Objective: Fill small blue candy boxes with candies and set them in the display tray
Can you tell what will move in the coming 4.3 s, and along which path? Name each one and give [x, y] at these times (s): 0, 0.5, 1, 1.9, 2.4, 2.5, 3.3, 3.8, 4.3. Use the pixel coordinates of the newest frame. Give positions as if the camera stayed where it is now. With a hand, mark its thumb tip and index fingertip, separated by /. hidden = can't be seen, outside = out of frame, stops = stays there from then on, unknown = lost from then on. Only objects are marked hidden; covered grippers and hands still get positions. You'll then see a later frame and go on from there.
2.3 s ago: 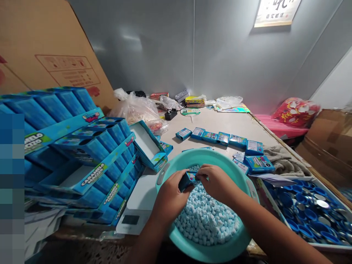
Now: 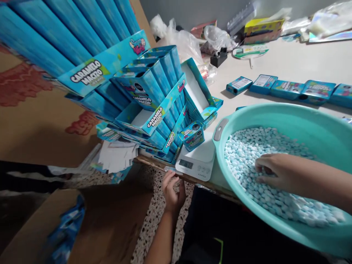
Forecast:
small blue candy box: [193, 136] [193, 136] [196, 133] [231, 134] [199, 130] [196, 131] [200, 137] stops
left hand: [181, 181]/[179, 178] [189, 174]/[192, 176] [198, 138]/[195, 115] [228, 143]/[255, 129] [205, 138]/[191, 123] [202, 138]/[186, 127] unknown

